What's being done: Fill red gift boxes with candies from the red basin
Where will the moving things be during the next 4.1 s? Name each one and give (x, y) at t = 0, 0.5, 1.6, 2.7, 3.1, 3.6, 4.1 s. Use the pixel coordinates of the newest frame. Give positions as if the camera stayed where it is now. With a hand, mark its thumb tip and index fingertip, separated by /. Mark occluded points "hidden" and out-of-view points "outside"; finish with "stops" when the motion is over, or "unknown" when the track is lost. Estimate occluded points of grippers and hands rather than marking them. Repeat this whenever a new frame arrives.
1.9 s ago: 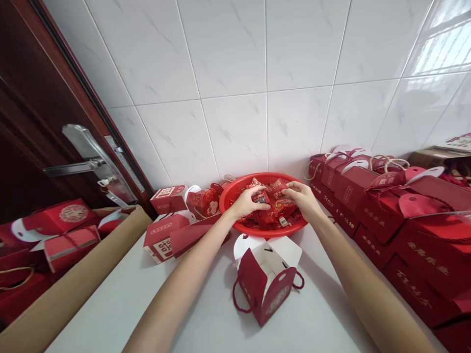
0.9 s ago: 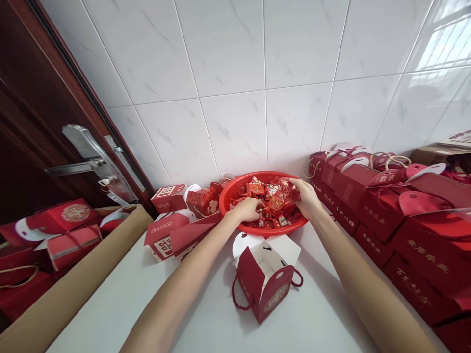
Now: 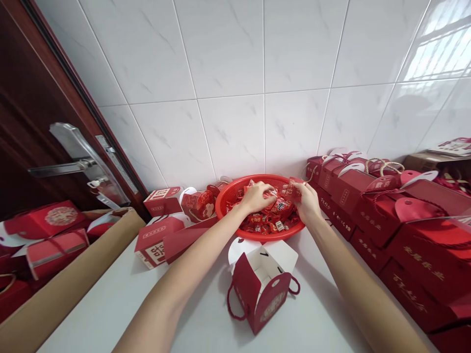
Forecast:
left hand: (273, 200)/(274, 194) (265, 185)/(270, 183) (274, 231)/(274, 224) (268, 211)/(270, 206) (261, 198)/(268, 184) (273, 210)/(280, 210) (278, 233)/(281, 224)

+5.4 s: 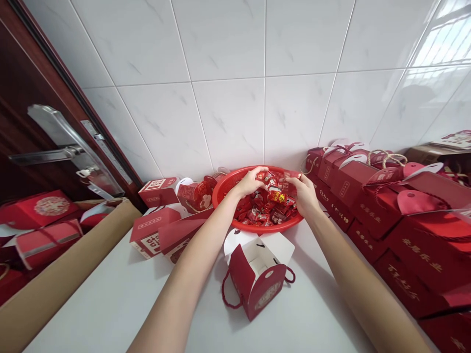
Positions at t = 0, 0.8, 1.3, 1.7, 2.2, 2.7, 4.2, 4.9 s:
bunch of red wrapped candies: (290, 187) (289, 187) (289, 186) (288, 187) (284, 186) (268, 191) (275, 291) (275, 291)
left hand: (264, 186)/(270, 169) (259, 187)/(264, 195) (264, 216)/(266, 207) (277, 196)/(275, 191) (279, 179)/(277, 180) (254, 227)/(258, 222) (251, 262)/(262, 244) (257, 227)/(264, 224)
right hand: (285, 178)/(289, 176) (284, 178)/(287, 178) (284, 177)/(289, 179) (284, 177)/(289, 180) (277, 183)/(282, 180) (269, 196)/(270, 192) (275, 221)/(275, 217) (278, 220)/(269, 219)

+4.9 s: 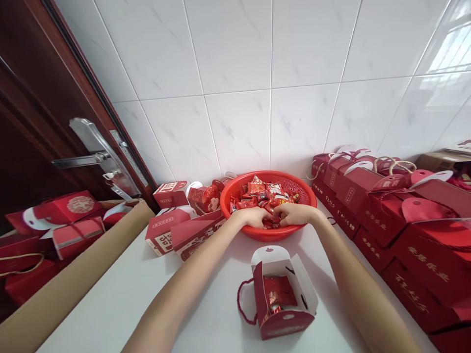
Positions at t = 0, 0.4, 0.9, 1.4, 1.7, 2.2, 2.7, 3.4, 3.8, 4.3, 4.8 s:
red gift box with rope handles: (281, 297) (281, 297) (281, 297) (281, 297) (281, 297) (280, 297) (265, 277) (265, 275) (266, 275) (265, 277) (261, 282)
left hand: (262, 231)/(269, 228) (268, 218)/(271, 214) (272, 200)/(269, 204) (275, 201)/(264, 208) (275, 202)/(273, 206) (262, 268)/(273, 271) (244, 267)/(268, 251) (251, 265)/(258, 245) (263, 276)/(253, 268) (256, 283)/(254, 264) (257, 267)/(262, 241)
right hand: (282, 225)/(274, 223) (278, 202)/(276, 201) (276, 197)/(278, 195) (278, 194)/(282, 195) (279, 193)/(284, 193) (277, 197)/(280, 196) (271, 242)/(286, 242) (275, 281)/(273, 271) (274, 272)/(284, 259) (278, 291)/(290, 269) (271, 247)/(275, 236)

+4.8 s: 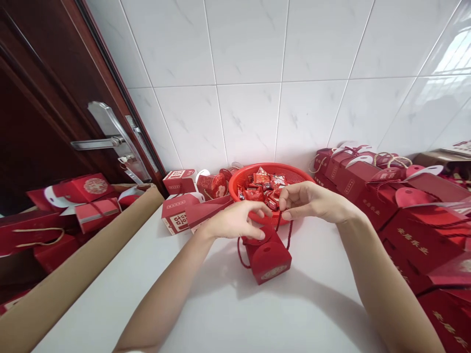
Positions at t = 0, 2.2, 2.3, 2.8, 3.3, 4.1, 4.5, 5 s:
red gift box with couple illustration: (207, 214) (207, 214) (207, 214) (207, 214) (207, 214) (240, 223) (262, 239) (261, 246)
left hand: (266, 238)/(270, 219) (263, 206)/(267, 202) (262, 207)/(266, 203) (240, 195)/(242, 190) (216, 186)/(213, 181) (234, 216)/(246, 177) (257, 200)/(258, 201) (258, 219)/(263, 215)
right hand: (282, 218)/(284, 212) outside outside outside (388, 232)/(382, 224) (258, 195)/(273, 207) (264, 201)/(290, 208) (266, 215)/(283, 221)

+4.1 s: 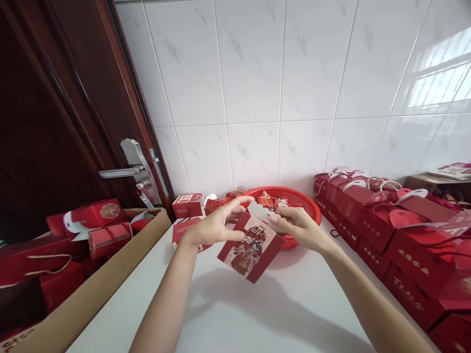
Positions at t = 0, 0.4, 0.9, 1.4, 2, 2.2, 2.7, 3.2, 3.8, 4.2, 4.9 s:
red gift box with couple illustration: (252, 245) (274, 258) (272, 266) (272, 268) (271, 271) (275, 270) (277, 262) (282, 253) stops
left hand: (248, 238)/(256, 201) (267, 223)/(268, 223) (268, 241)/(272, 238) (265, 250)/(271, 241) (258, 251)/(274, 236) (267, 247)/(279, 235) (269, 236)/(279, 239) (268, 211)/(270, 212) (274, 238)/(275, 239) (275, 236)/(272, 235) (276, 206)/(277, 199)
right hand: (268, 218)/(281, 229) (273, 224)/(297, 230) (275, 237)/(291, 243) (279, 254)/(289, 248) (288, 237)/(287, 230) (289, 212)/(292, 213) (288, 237)/(278, 229) (286, 234)/(282, 234) (283, 207)/(283, 207) (284, 205)/(284, 206) (286, 198)/(289, 199)

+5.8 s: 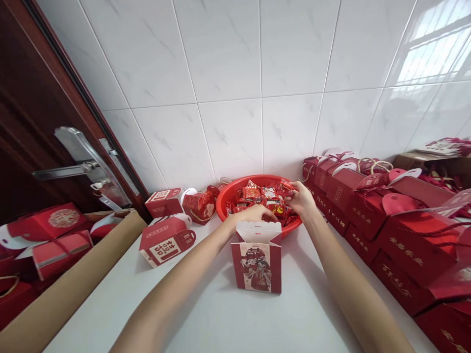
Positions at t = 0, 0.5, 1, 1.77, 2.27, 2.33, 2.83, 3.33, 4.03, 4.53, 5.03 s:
handful of red wrapped candies: (288, 190) (291, 192) (291, 193) (283, 191) (284, 190) (282, 189) (278, 192) (283, 189) (290, 186) stops
left hand: (266, 226)/(276, 224) (283, 226)/(292, 218) (278, 214)/(280, 215) (268, 191)/(268, 170) (268, 185)/(265, 171) (267, 184)/(263, 169) (269, 179)/(266, 171) (277, 188)/(274, 194) (269, 206)/(274, 206) (278, 220)/(275, 216) (266, 194)/(266, 194)
right hand: (287, 184)/(291, 185) (292, 183)/(292, 184) (293, 184)/(293, 183) (280, 189)/(282, 184) (282, 188)/(285, 183) (281, 189)/(284, 183) (275, 192)/(278, 186) (280, 186)/(283, 183) (288, 180)/(291, 181) stops

